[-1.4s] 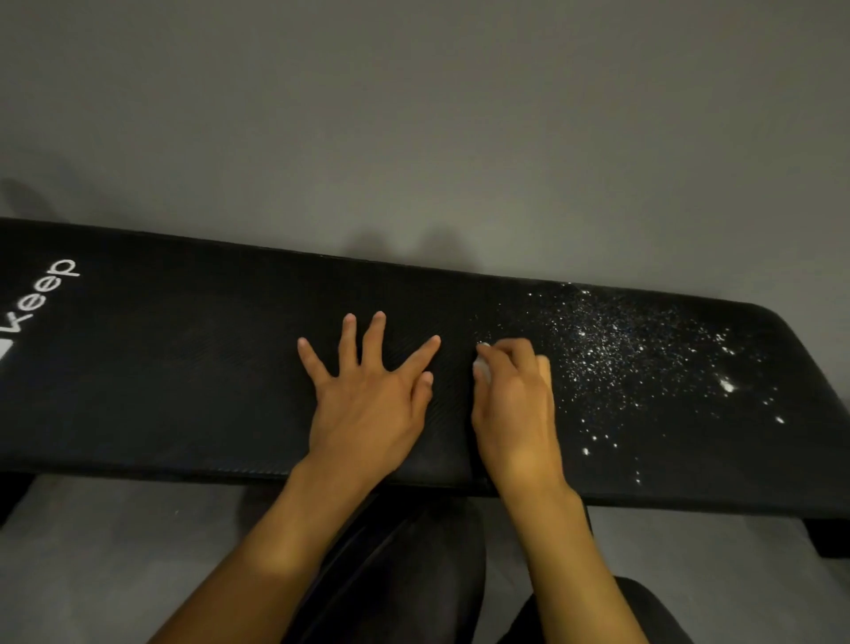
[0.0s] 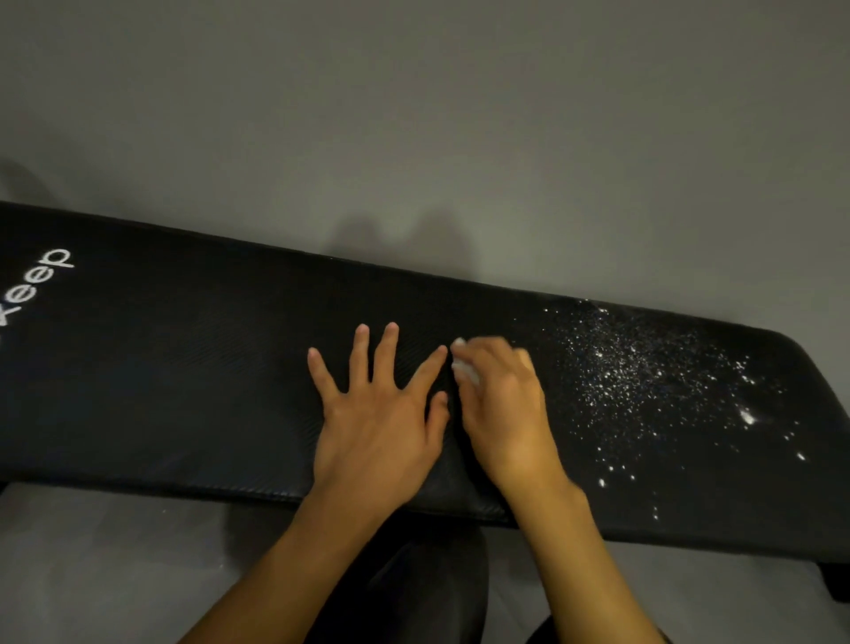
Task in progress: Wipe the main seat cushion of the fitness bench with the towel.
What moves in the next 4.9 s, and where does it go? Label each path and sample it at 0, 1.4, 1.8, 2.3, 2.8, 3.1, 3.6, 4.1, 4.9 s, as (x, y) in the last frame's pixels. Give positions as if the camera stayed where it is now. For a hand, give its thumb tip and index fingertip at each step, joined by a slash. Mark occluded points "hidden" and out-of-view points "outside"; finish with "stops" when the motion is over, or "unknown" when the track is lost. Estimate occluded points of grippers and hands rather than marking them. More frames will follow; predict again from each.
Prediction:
small crumpled white towel: (465, 369) (529, 474) (532, 458) (525, 396) (523, 333) (513, 394) (526, 482) (567, 504) (572, 474)
left hand: (441, 393)/(436, 347) (482, 397)/(493, 351) (494, 403)/(495, 351) (492, 402)/(496, 349) (494, 403)/(487, 351) (478, 399)/(471, 352) (484, 397)/(491, 350) (517, 411)/(520, 362) (529, 424)/(522, 361)
right hand: (463, 368)/(458, 343) (519, 470)/(522, 436) (522, 451)/(522, 421) (524, 392)/(523, 368) (531, 326)/(526, 313) (514, 390)/(508, 366) (517, 479)/(516, 443) (557, 504)/(559, 468) (562, 468)/(562, 436)

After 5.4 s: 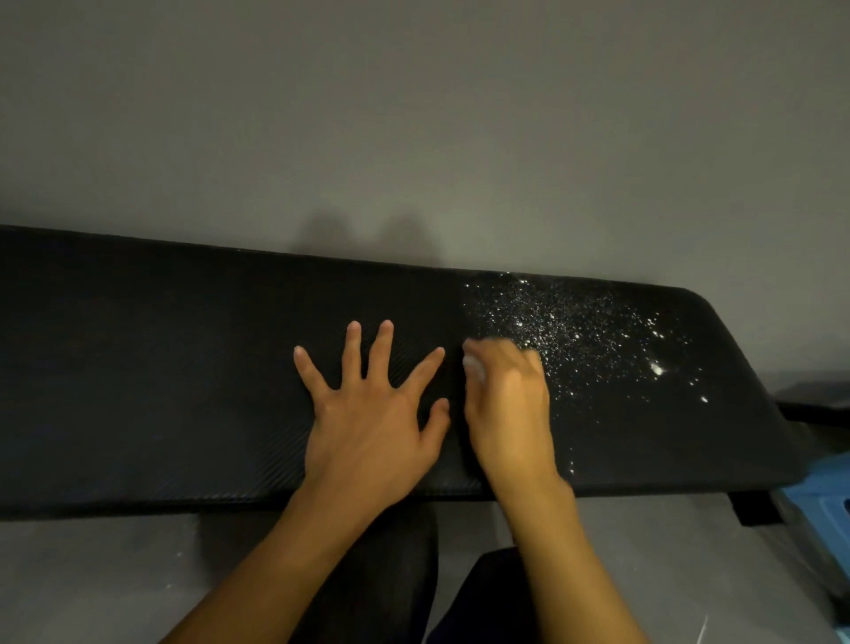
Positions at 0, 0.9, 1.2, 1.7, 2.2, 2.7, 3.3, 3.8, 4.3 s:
small crumpled white towel: (474, 365) (467, 279) (467, 398) (518, 460) (536, 425) (556, 470) (533, 443) (515, 452) (522, 420)
left hand: (445, 397)/(438, 336) (445, 396)/(438, 338) (433, 394)/(435, 343) (445, 393)/(452, 357) (488, 414)/(490, 357) (496, 425)/(504, 375) (496, 419)/(507, 371) (496, 419)/(509, 372) (492, 419)/(476, 353)
right hand: (475, 368)/(474, 344) (477, 286)/(471, 285) (463, 400)/(460, 371) (511, 457)/(512, 425) (532, 427)/(530, 400) (553, 470)/(548, 438) (532, 442)/(529, 418) (518, 452)/(511, 427) (517, 418)/(515, 392)

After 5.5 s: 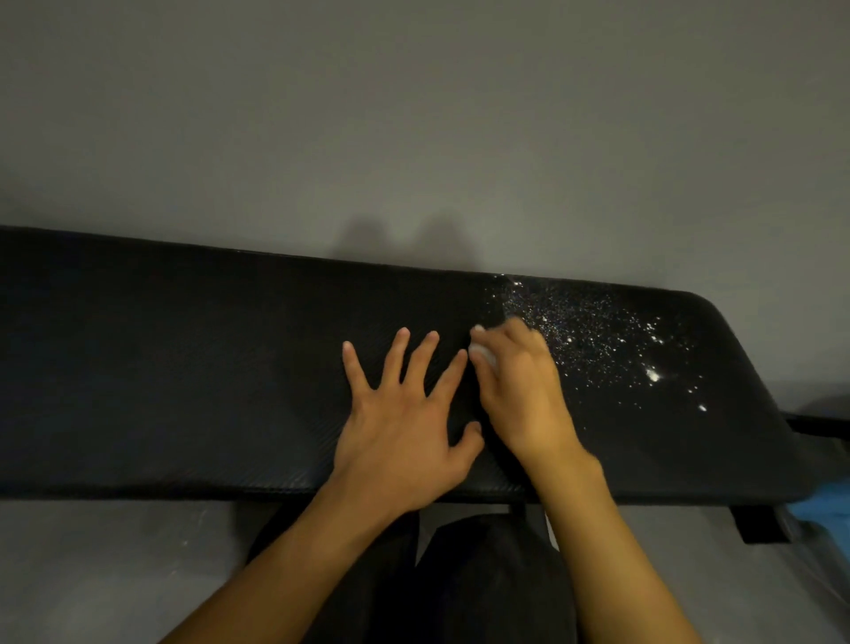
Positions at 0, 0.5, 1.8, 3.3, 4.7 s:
small crumpled white towel: (483, 355) (487, 324) (504, 463) (517, 371) (518, 376)
left hand: (480, 419)/(463, 343) (483, 416)/(461, 335) (467, 402)/(472, 348) (501, 406)/(500, 347) (502, 410)/(482, 339)
right hand: (481, 346)/(478, 328) (490, 319)/(486, 304) (498, 460)/(496, 428) (516, 374)/(517, 353) (518, 375)/(514, 354)

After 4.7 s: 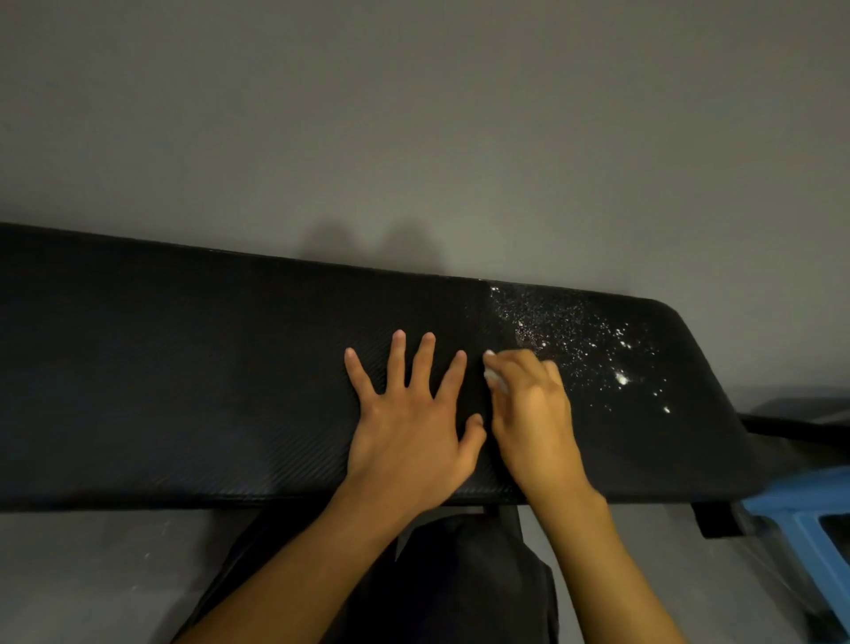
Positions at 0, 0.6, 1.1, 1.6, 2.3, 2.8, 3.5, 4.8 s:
small crumpled white towel: (495, 380) (476, 311) (496, 321) (499, 296) (479, 337) (498, 418) (538, 401) (518, 359)
left hand: (479, 413)/(461, 344) (481, 409)/(459, 340) (481, 412)/(453, 340) (480, 412)/(452, 340) (481, 410)/(448, 343) (461, 402)/(448, 350) (484, 405)/(492, 357) (495, 392)/(499, 343)
right hand: (495, 379)/(491, 358) (481, 306)/(478, 291) (496, 319)/(494, 304) (501, 292)/(500, 283) (475, 334)/(468, 315) (490, 418)/(485, 390) (532, 405)/(533, 383) (519, 359)/(520, 339)

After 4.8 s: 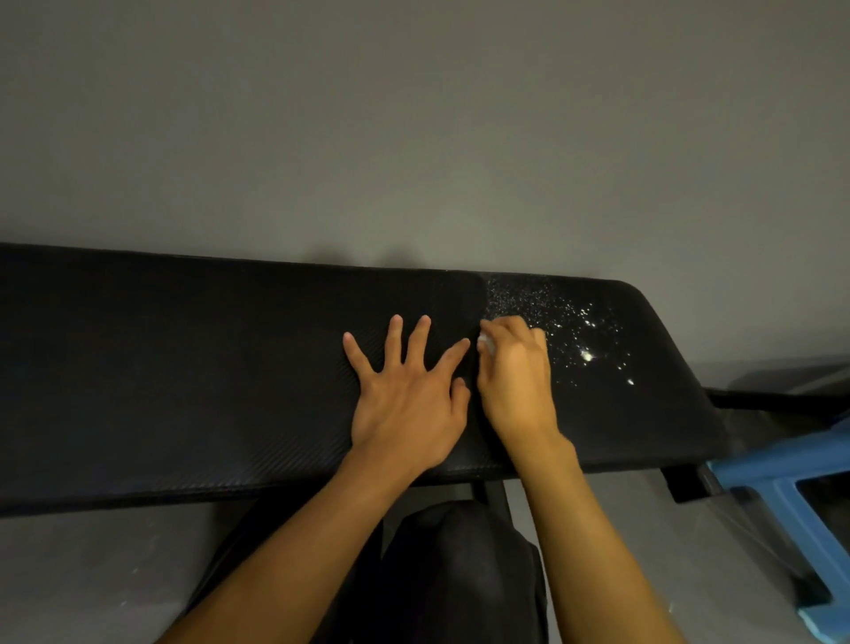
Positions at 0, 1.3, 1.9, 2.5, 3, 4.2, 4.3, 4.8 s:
small crumpled white towel: (485, 343) (472, 295) (475, 352) (496, 300) (489, 295) (526, 433) (538, 417) (533, 404)
left hand: (461, 374)/(464, 327) (465, 369)/(441, 315) (466, 367)/(437, 313) (472, 366)/(462, 314) (471, 368)/(455, 315) (472, 364)/(470, 319) (472, 366)/(471, 322) (471, 369)/(463, 322)
right hand: (485, 342)/(485, 324) (474, 290)/(473, 273) (470, 350)/(463, 328) (498, 297)/(496, 288) (489, 294)/(487, 278) (518, 437)/(514, 404) (536, 417)/(532, 393) (525, 413)/(526, 383)

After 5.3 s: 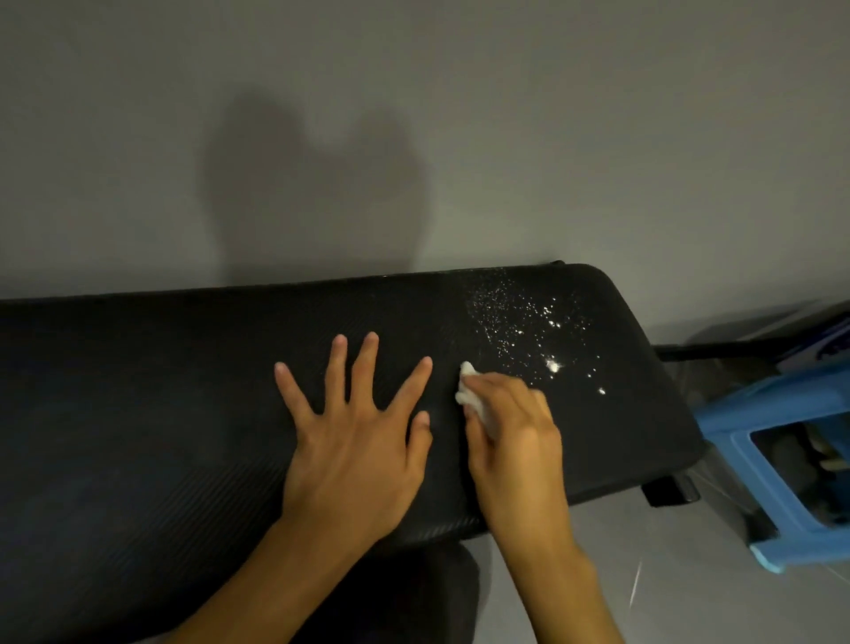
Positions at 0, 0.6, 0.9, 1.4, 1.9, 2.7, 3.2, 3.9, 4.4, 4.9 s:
small crumpled white towel: (474, 397) (468, 331) (472, 367) (464, 337) (395, 291) (500, 429) (489, 370) (479, 372) (478, 456) (528, 443)
left hand: (421, 416)/(418, 360) (417, 418)/(405, 366) (418, 415)/(389, 359) (409, 417)/(350, 361) (388, 420)/(339, 365) (430, 384)/(427, 326) (432, 387)/(416, 344) (425, 390)/(407, 343) (418, 390)/(414, 347) (443, 407)/(445, 365)
right hand: (467, 406)/(465, 375) (464, 341)/(464, 314) (470, 377)/(470, 347) (462, 345)/(463, 320) (395, 300)/(394, 276) (486, 438)/(486, 402) (482, 382)/(484, 350) (473, 383)/(470, 350) (470, 466)/(463, 427) (520, 449)/(516, 417)

